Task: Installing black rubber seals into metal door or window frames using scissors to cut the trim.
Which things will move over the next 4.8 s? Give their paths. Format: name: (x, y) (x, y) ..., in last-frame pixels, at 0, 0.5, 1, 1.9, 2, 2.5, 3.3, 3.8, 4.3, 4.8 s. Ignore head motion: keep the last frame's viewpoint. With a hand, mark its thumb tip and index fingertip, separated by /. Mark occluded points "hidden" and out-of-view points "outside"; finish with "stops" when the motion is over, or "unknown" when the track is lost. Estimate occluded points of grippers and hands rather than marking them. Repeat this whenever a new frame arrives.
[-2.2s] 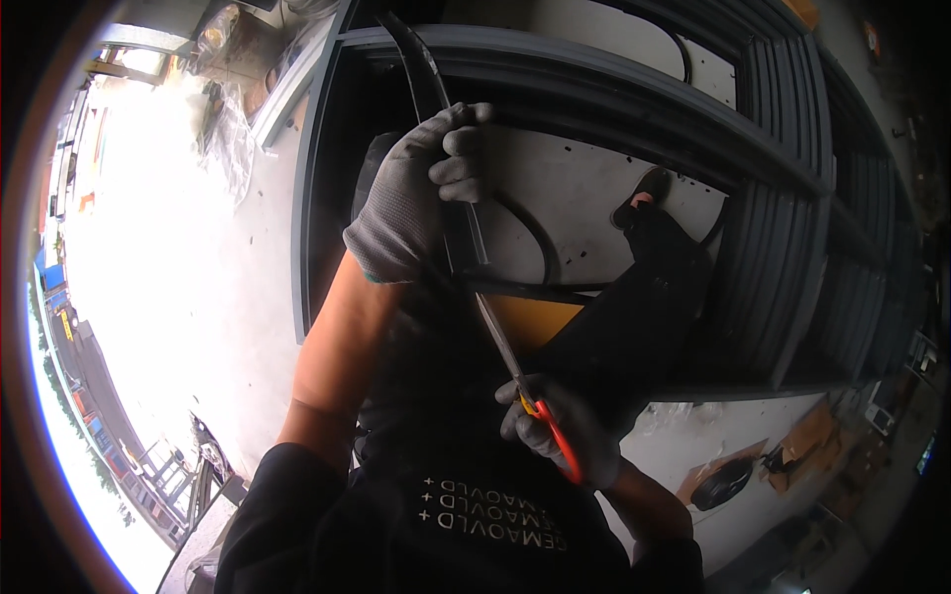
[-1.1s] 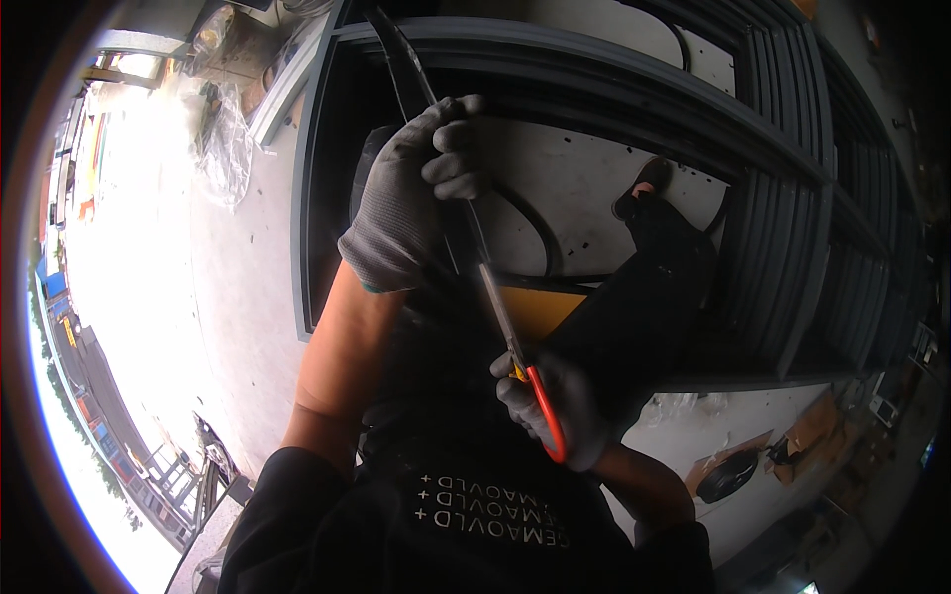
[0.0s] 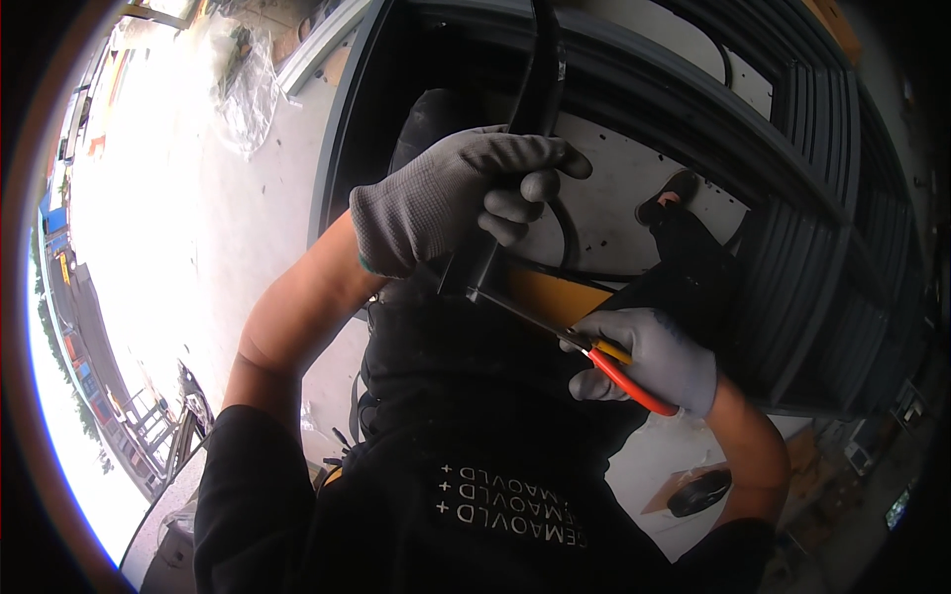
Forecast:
red and yellow handled scissors: (584, 347) (587, 348) (585, 366) (551, 148) (524, 189) (487, 260) (394, 115) (386, 135) (382, 131) (382, 124)
black rubber seal strip: (523, 146) (527, 144) (551, 155) (471, 208) (464, 217) (443, 243) (350, 181) (354, 163) (364, 162) (366, 147)
left hand: (533, 131)/(571, 172) (541, 140)/(584, 168) (555, 157)/(604, 192) (362, 342)/(376, 296) (378, 256)/(390, 194) (500, 146)/(510, 142) (375, 45)/(368, 43) (392, 40)/(369, 36) (378, 41)/(365, 41) (380, 39)/(365, 37)
right hand: (571, 377)/(566, 348) (581, 373)/(568, 349) (572, 415)/(579, 378) (516, 153)/(524, 155) (479, 193)/(495, 200) (430, 283)/(455, 280) (390, 109)/(372, 110) (411, 88)/(392, 93) (406, 79)/(387, 84) (401, 71)/(383, 77)

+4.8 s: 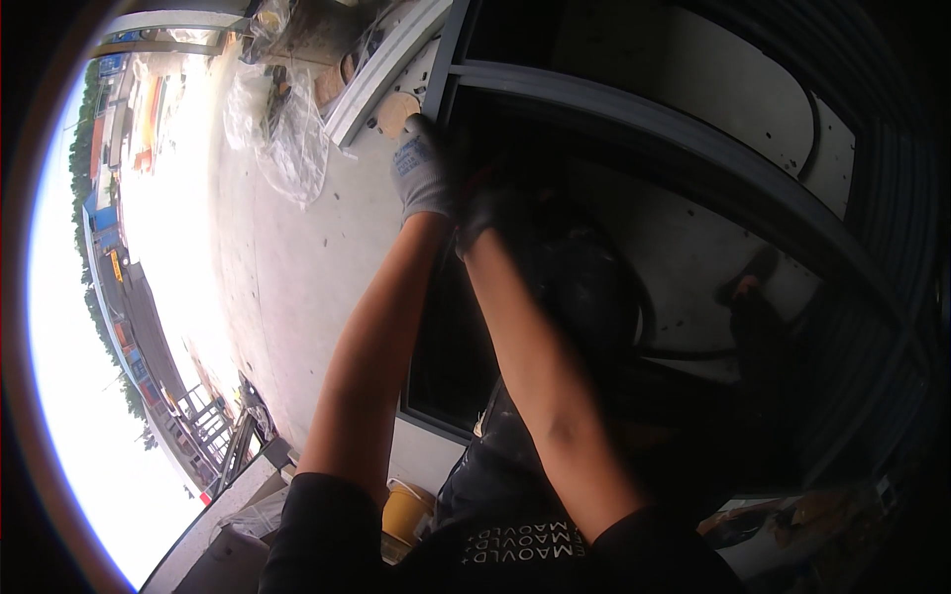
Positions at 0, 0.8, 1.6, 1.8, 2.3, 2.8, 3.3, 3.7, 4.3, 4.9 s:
red and yellow handled scissors: (457, 227) (456, 212) hidden hidden hidden (451, 248) (438, 302) hidden hidden (438, 313)
black rubber seal strip: (443, 267) (443, 254) (434, 288) (443, 289) (443, 286) (435, 261) (421, 281) (427, 273) (427, 262) (413, 283)
left hand: (444, 133)/(423, 128) (438, 96)/(427, 100) (436, 193)/(405, 174) (442, 193)/(410, 180) (442, 190)/(416, 189) (424, 122)/(419, 120) (425, 185)/(411, 162) (435, 260)/(406, 239) (431, 245)/(409, 241) (437, 211)/(414, 195)
right hand: (474, 160)/(451, 164) (461, 158)/(439, 162) (460, 206)/(440, 207) (460, 196)/(441, 199) (460, 196)/(441, 199) (454, 201)/(437, 205) (441, 268)/(427, 269) (445, 246)/(430, 250) (440, 256)/(427, 262) (430, 284)/(422, 292)

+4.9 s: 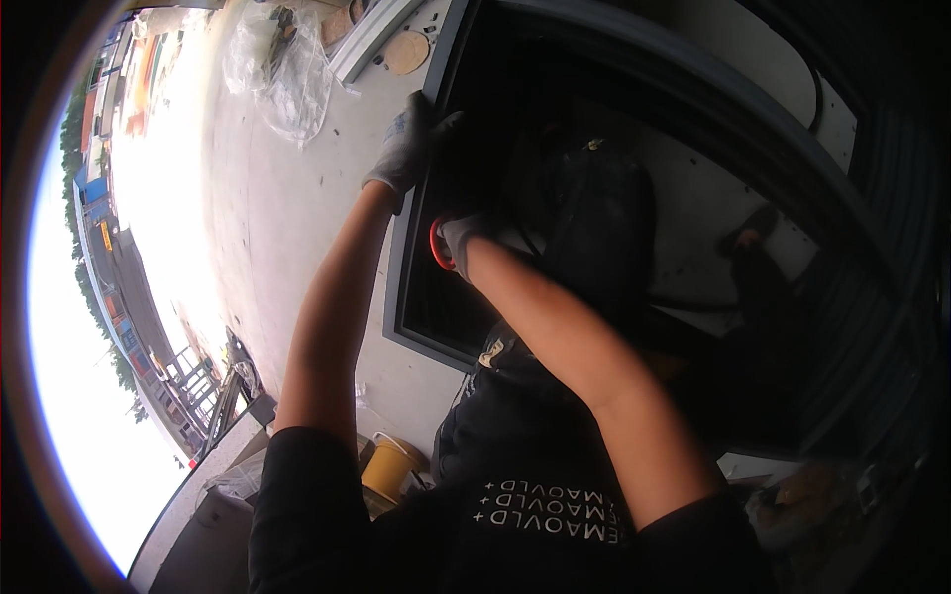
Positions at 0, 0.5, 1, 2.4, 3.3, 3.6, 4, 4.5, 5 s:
red and yellow handled scissors: (437, 238) (453, 232) (465, 217) (476, 191) (469, 238) (463, 238) (464, 197) stops
black rubber seal strip: (415, 200) (428, 196) (430, 183) (432, 200) (424, 201) (422, 194) (426, 199) (430, 213) (434, 217)
left hand: (447, 121)/(424, 107) (422, 287)/(398, 263) (420, 276)/(394, 254) (439, 142)/(416, 141) (423, 304)/(414, 307) (424, 294)/(422, 299) (446, 274)/(433, 277) (455, 260)/(443, 259) (458, 255)/(447, 253)
right hand: (431, 207)/(422, 217) (445, 215)/(446, 225) (459, 196)/(455, 209) (480, 166)/(474, 178) (447, 245)/(466, 250) (453, 243)/(466, 245) (461, 193)/(468, 188) (454, 201)/(471, 180) (465, 185)/(467, 178)

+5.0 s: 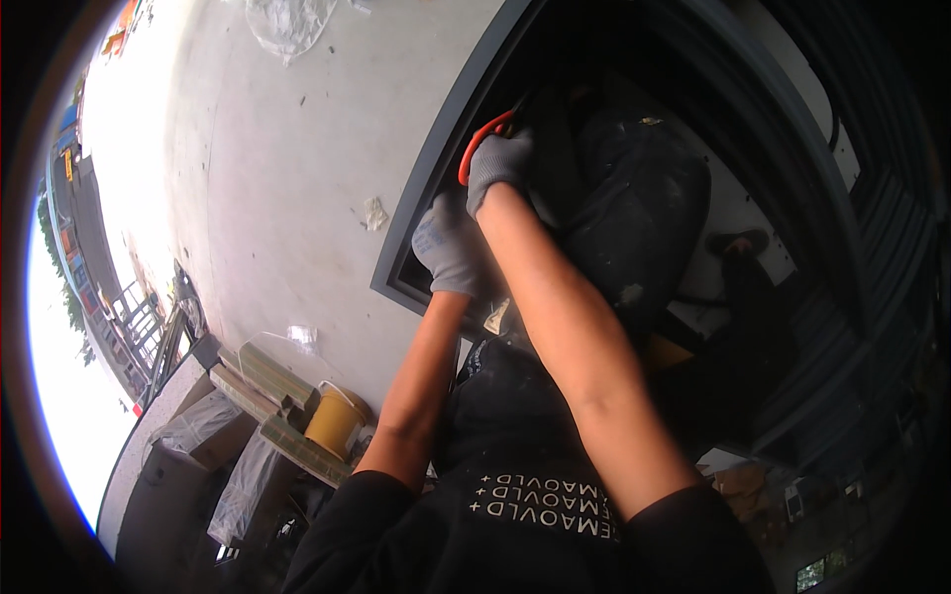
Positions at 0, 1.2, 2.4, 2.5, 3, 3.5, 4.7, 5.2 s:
red and yellow handled scissors: (483, 137) (488, 122) (507, 222) (504, 217) (502, 230) (500, 227) (498, 228) (495, 236)
black rubber seal strip: (449, 156) (432, 110) (440, 137) (440, 137) (437, 142) (435, 140) (434, 139) (435, 131)
left hand: (470, 203)/(456, 199) (399, 242)/(394, 243) (410, 242)/(380, 221) (401, 250)/(374, 231) (398, 261)/(393, 259) (410, 253)/(405, 255) (394, 246)/(376, 236) (406, 239)/(380, 234)
right hand: (493, 127)/(497, 119) (471, 125)/(474, 127) (529, 235)/(536, 226) (526, 232)/(533, 219) (520, 241)/(526, 224) (519, 240)/(527, 223) (516, 240)/(523, 224) (520, 232)/(527, 232)

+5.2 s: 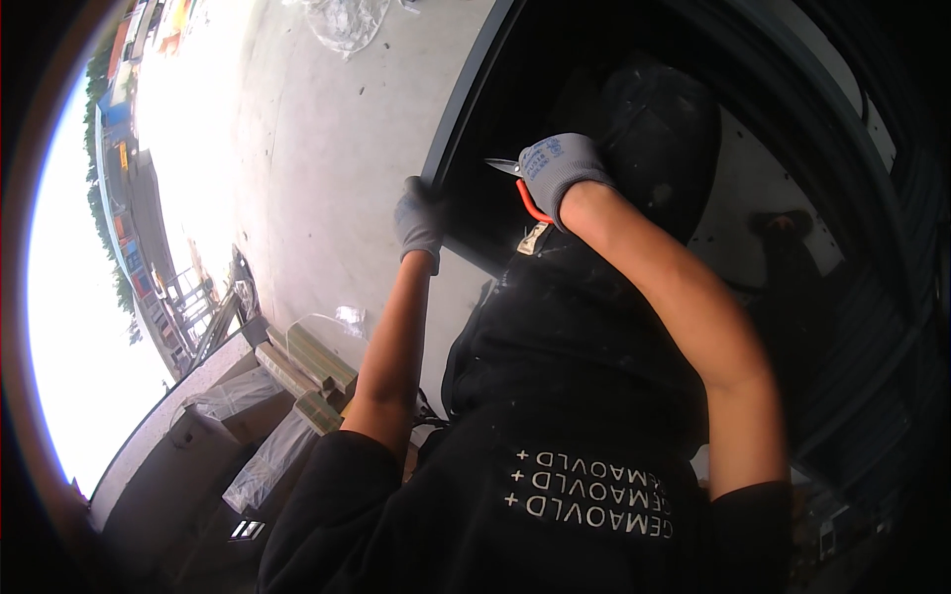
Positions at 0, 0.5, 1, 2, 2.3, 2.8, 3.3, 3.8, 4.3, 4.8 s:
red and yellow handled scissors: (523, 178) (511, 176) (517, 170) (524, 117) (535, 87) (539, 81) (540, 76) (533, 78) (544, 75) (536, 73)
left hand: (447, 192)/(423, 188) (452, 192)/(426, 185) (460, 161)/(414, 137) (459, 147)/(421, 123) (460, 135)/(425, 110) (462, 117)/(433, 94) (463, 137)/(426, 111) (455, 163)/(413, 140) (447, 173)/(410, 148) (428, 180)/(401, 162)
right hand: (546, 174)/(554, 175) (528, 168)/(536, 170) (538, 166)/(547, 168) (529, 129)/(545, 123) (528, 99)/(542, 89) (523, 95)/(533, 84) (523, 94)/(534, 84) (519, 91)/(535, 76) (518, 91)/(532, 80) (510, 88)/(528, 74)

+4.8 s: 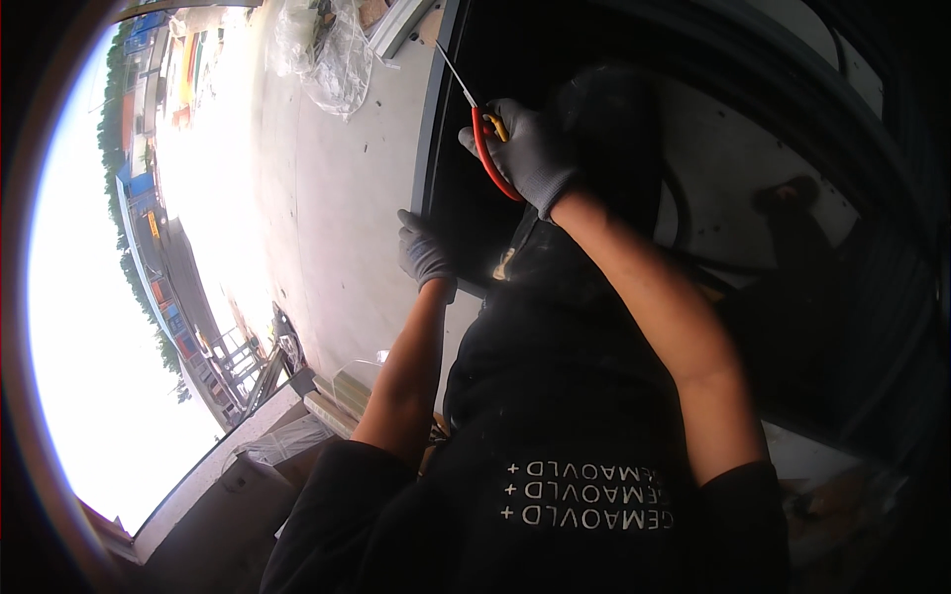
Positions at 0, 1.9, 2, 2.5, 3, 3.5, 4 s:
red and yellow handled scissors: (477, 114) (489, 111) (486, 111) (490, 106) (489, 103) (544, 85) (710, 159)
left hand: (425, 225)/(399, 212) (430, 209)/(420, 204) (430, 200)/(421, 195) (436, 239)/(417, 238) (432, 238)/(413, 236) (434, 223)/(415, 217) (452, 66)/(447, 65)
right hand: (455, 134)/(473, 116) (473, 123)/(472, 116) (473, 127)/(471, 121) (473, 119)/(476, 118) (467, 113)/(476, 111) (507, 81)/(507, 78) (686, 168)/(683, 151)

